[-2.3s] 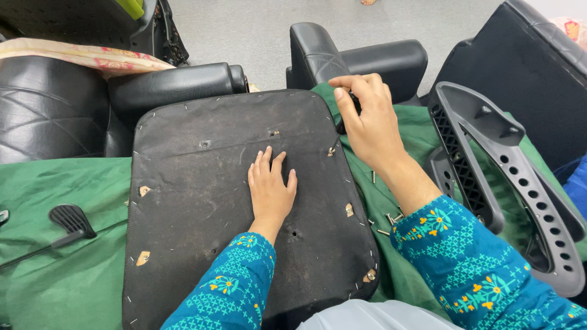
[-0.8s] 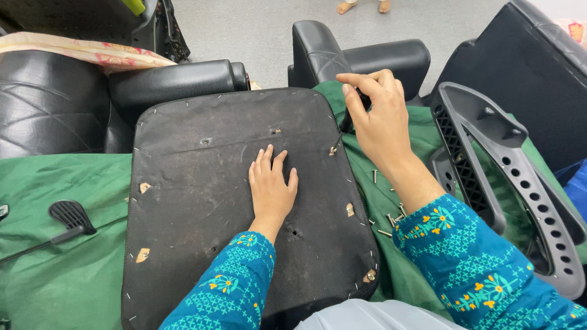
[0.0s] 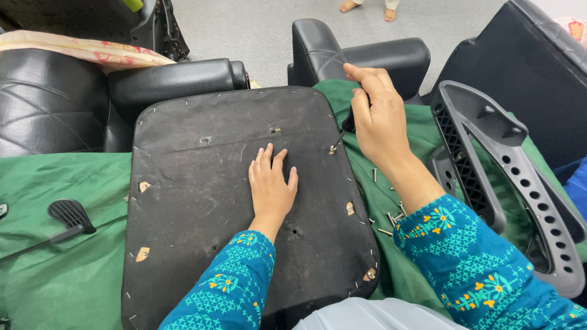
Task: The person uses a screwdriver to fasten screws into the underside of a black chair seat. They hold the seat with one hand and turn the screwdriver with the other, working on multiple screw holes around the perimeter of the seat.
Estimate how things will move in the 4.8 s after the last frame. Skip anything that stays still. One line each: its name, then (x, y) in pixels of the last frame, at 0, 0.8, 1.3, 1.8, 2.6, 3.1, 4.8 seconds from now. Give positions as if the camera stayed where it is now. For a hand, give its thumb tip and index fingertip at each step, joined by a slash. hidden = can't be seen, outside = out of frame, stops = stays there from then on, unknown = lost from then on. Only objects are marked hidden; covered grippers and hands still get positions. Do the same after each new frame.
right hand: (358, 89)/(345, 68) (348, 89)/(338, 78) (341, 94)/(333, 82) (339, 96)/(334, 81) (347, 95)/(339, 78) (337, 94)/(341, 93) (339, 90)/(335, 86)

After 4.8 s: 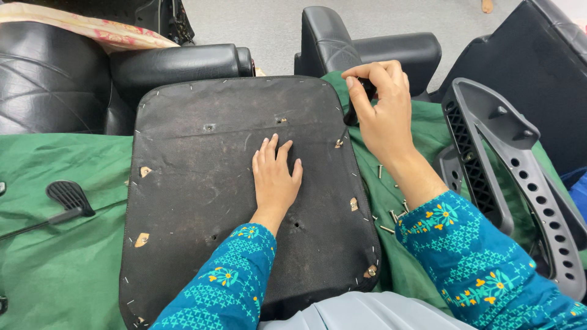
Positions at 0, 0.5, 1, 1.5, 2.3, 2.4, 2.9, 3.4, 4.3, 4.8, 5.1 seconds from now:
right hand: (350, 81)/(347, 77) (363, 81)/(351, 66) (364, 84)/(347, 64) (352, 85)/(340, 71) (359, 85)/(345, 65) (353, 85)/(342, 71) (354, 85)/(337, 73) (346, 86)/(341, 79) (354, 87)/(343, 71) (359, 89)/(343, 77) (352, 80)/(344, 66)

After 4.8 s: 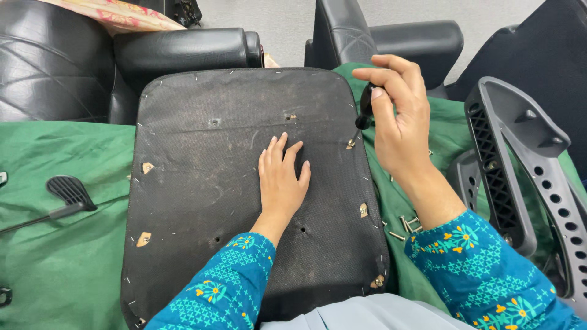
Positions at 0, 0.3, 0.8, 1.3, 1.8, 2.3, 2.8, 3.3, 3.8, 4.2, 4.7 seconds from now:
right hand: (377, 91)/(361, 77) (370, 80)/(362, 65) (373, 78)/(359, 61) (379, 79)/(364, 60) (384, 80)/(365, 61) (382, 81)/(364, 61) (366, 79)/(350, 65) (368, 79)/(352, 64) (366, 86)/(353, 72) (361, 82)/(356, 70) (363, 82)/(356, 67)

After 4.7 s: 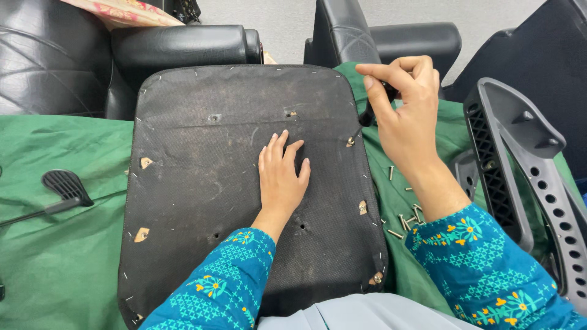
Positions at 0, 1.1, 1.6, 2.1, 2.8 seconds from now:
right hand: (368, 79)/(362, 64) (375, 77)/(367, 69) (370, 77)/(367, 64) (368, 80)/(364, 68) (386, 82)/(371, 62)

